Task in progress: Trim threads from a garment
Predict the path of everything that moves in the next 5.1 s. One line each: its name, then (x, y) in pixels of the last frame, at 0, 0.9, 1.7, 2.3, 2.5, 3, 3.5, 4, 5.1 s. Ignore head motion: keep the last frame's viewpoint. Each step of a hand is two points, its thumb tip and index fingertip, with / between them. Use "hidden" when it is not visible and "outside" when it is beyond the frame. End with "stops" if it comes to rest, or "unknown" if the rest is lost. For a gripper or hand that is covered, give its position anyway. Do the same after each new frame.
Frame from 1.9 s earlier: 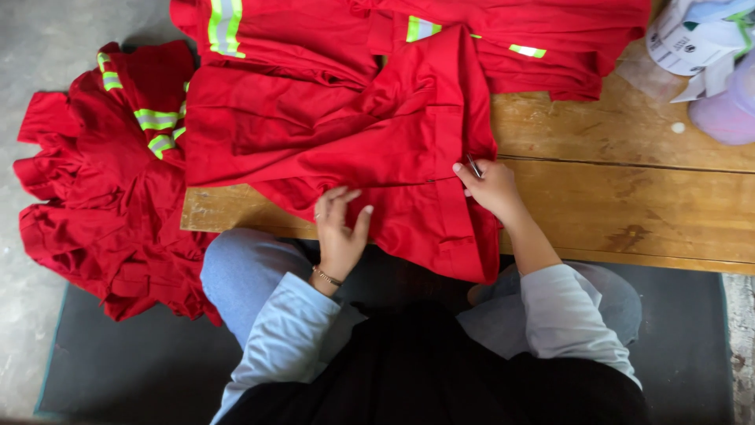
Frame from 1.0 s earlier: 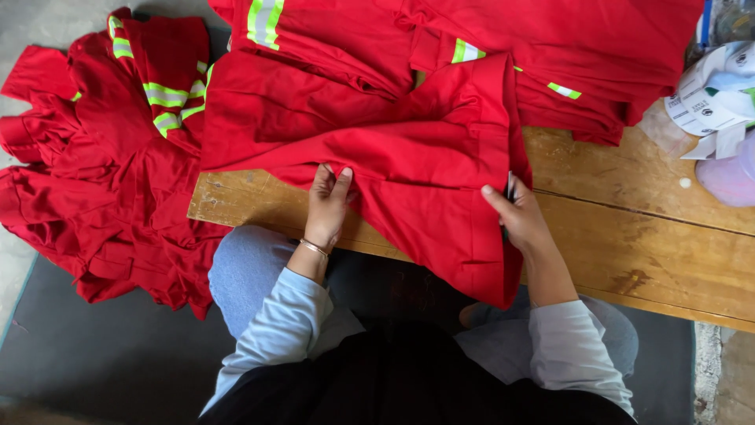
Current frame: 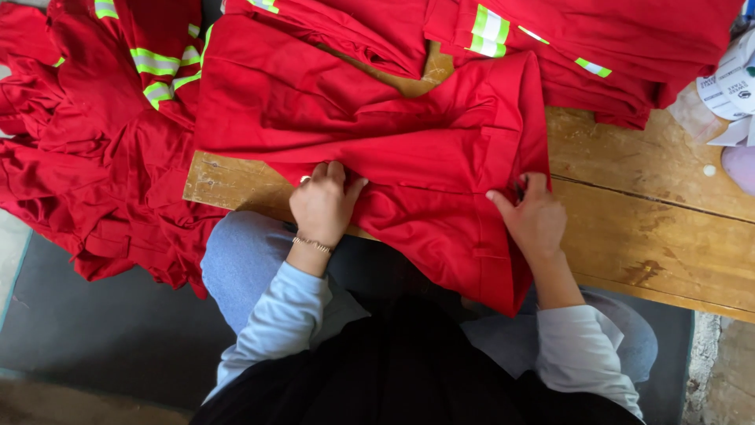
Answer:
red trousers with reflective stripes: (366, 142) (366, 150) (363, 145) (378, 148) (380, 146) (399, 147) (405, 147) (404, 147) (386, 138)
small black thread snips: (520, 189) (424, 196) (471, 190) (547, 197) (539, 194) (503, 194) (504, 232) (500, 235) (525, 221)
left hand: (363, 185)/(338, 182) (394, 209)/(400, 205) (363, 189)/(354, 184) (366, 202)/(353, 180) (461, 214)/(464, 190) (465, 219)/(473, 220) (469, 221)/(468, 228) (466, 221)/(465, 230) (506, 166)/(532, 163)
right hand: (494, 195)/(526, 182) (411, 207)/(415, 200) (463, 205)/(477, 205) (518, 198)/(522, 197) (519, 198)/(519, 198) (485, 206)/(495, 209) (491, 229)/(500, 239) (489, 232)/(499, 246) (505, 225)/(515, 237)

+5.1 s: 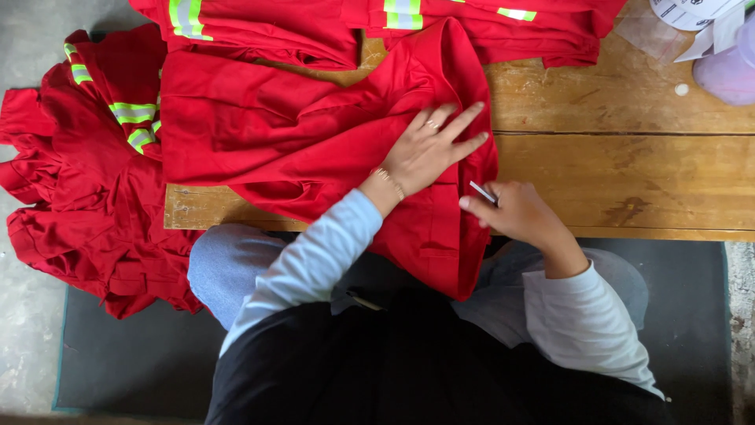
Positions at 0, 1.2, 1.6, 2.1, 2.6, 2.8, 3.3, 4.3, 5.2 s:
red trousers with reflective stripes: (330, 142) (334, 134) (340, 154) (342, 150) (342, 141) (360, 156) (372, 147) (329, 114) (362, 107)
small black thread snips: (485, 194) (695, 146) (575, 120) (572, 120) (569, 120) (568, 119) (552, 143) (531, 135) (614, 104)
left hand: (456, 143)/(479, 135) (179, 38)/(131, 66) (299, 113)/(283, 102) (309, 108)/(288, 105) (319, 74)/(295, 41) (372, 79)/(371, 43) (401, 117)/(382, 75) (471, 74)/(495, 52) (340, 121)/(337, 113)
right hand: (464, 202)/(479, 212) (654, 107)/(666, 136) (549, 117)/(573, 136) (525, 147)/(550, 110) (538, 149)/(557, 115) (542, 129)/(554, 120) (516, 176)/(542, 144) (496, 145)/(502, 119) (555, 102)/(571, 80)

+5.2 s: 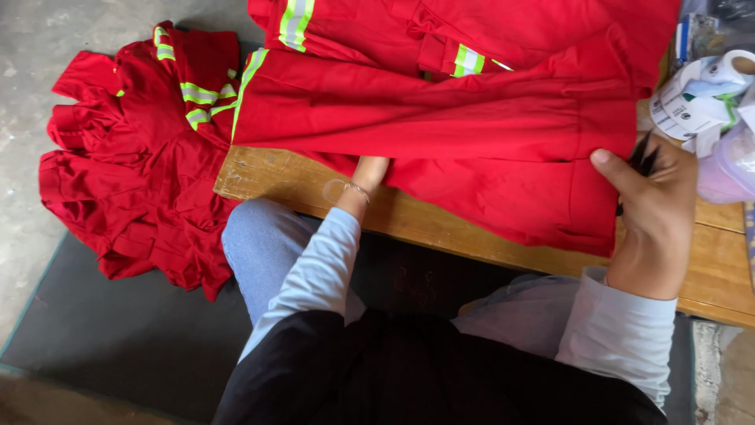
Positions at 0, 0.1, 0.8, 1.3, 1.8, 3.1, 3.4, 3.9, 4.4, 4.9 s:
red trousers with reflective stripes: (425, 130) (448, 132) (423, 145) (453, 125) (466, 124) (549, 61) (434, 18) (366, 122) (374, 134) (378, 144)
small black thread snips: (643, 159) (678, 161) (629, 117) outside hidden hidden (579, 126) (543, 202) (661, 208) (637, 225)
left hand: (392, 142)/(389, 137) (401, 122)/(398, 116) (350, 126)/(319, 110) (391, 102)/(393, 76) (361, 79)/(349, 62) outside (279, 21)/(301, 22) (244, 123)/(257, 121) (240, 125)/(247, 121) (248, 132)/(194, 120)
right hand: (597, 150)/(610, 137) (621, 152)/(650, 169) (593, 104)/(617, 116) (717, 75)/outside outside (467, 149)/(570, 145) (575, 104)/(587, 104) (539, 205)/(552, 171) (664, 206)/(671, 186) (631, 223)/(634, 228)

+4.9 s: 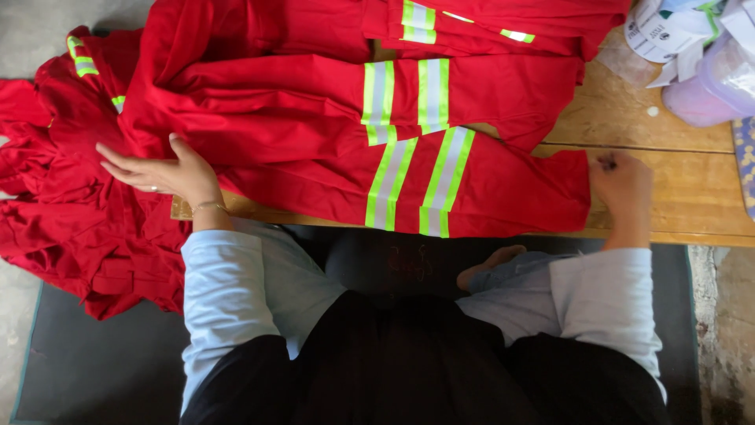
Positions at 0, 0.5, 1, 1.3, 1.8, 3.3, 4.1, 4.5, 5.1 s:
red trousers with reflective stripes: (324, 130) (316, 148) (319, 125) (328, 132) (329, 126) (348, 114) (353, 110) (354, 114) (354, 117)
small black thread snips: (606, 163) (572, 153) (610, 159) (632, 163) (644, 146) (338, 175) (370, 165) (350, 180) (563, 136)
left hand: (178, 148)/(108, 150) (221, 168)/(171, 122) (222, 142)/(178, 118) (311, 173)/(291, 176) (305, 158)/(303, 161) (322, 161)/(322, 161) (340, 170)/(333, 167) (323, 154)/(323, 158) (346, 175)/(343, 176)
right hand: (599, 163)/(604, 167) (546, 118)/(554, 116) unknown

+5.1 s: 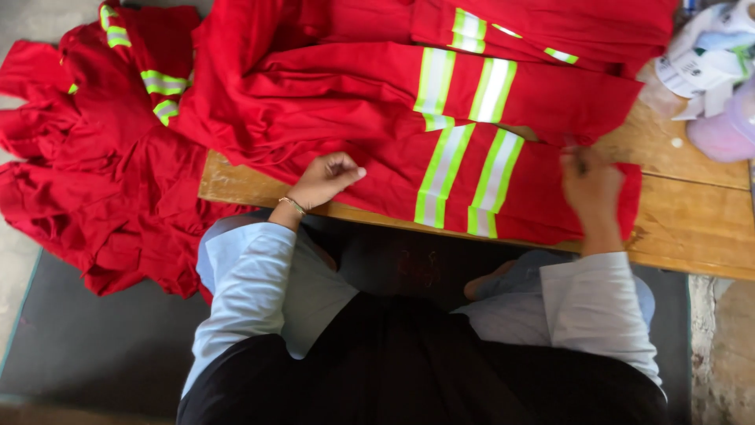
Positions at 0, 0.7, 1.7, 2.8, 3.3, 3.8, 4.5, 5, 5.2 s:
red trousers with reflective stripes: (377, 118) (370, 119) (355, 113) (354, 116) (356, 122) (331, 125) (332, 129) (346, 127) (335, 124)
small black thread snips: (578, 159) (672, 157) (621, 151) (626, 166) (589, 168) (540, 196) (517, 201) (539, 211) (534, 218)
left hand: (363, 174)/(359, 175) (353, 165)/(348, 158) (453, 188)/(450, 165) (439, 117)/(436, 113) (452, 217)/(438, 166) (424, 197)/(436, 182) (432, 190)/(437, 191) (509, 217)/(512, 206) (502, 213)/(502, 212)
right hand: (565, 159)/(568, 152) (637, 154)/(645, 162) (581, 169)/(602, 141) (596, 168)/(606, 161) (580, 171)/(583, 170) (533, 203)/(534, 200) (507, 213)/(511, 194) (540, 218)/(540, 212) (538, 228)/(541, 226)

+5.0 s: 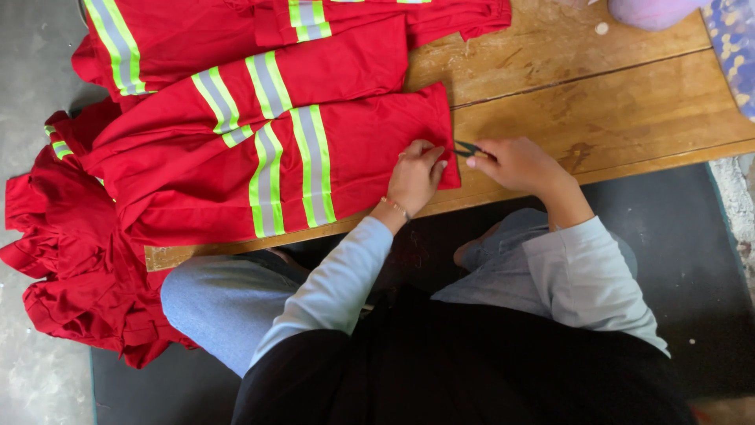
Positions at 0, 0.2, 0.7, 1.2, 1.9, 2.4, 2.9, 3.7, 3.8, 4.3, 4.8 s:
red trousers with reflective stripes: (236, 148) (235, 146) (238, 144) (236, 145) (236, 146) (234, 144) (233, 146) (231, 156) (229, 156) (217, 162) (211, 165)
small black thread snips: (468, 150) (471, 158) (457, 163) (483, 128) (461, 171) (485, 136) (471, 128) (445, 126) (437, 134) (424, 131) (380, 168)
left hand: (445, 167)/(445, 155) (445, 164)/(445, 162) (443, 160)/(443, 159) (454, 176)/(454, 176) (446, 163)/(447, 163) (444, 176)/(430, 195) (463, 200)/(457, 174) (436, 165)/(434, 122) (421, 160)/(419, 127) (367, 165)/(363, 152) (369, 169)/(360, 148)
right hand: (469, 158)/(473, 150) (476, 167)/(484, 163) (466, 168)/(472, 165) (484, 137)/(492, 129) (464, 176)/(471, 169) (465, 148)/(478, 145) (461, 144)/(467, 142) (429, 150)/(428, 144) (420, 161)/(416, 146) (402, 134)/(405, 123) (390, 178)/(373, 159)

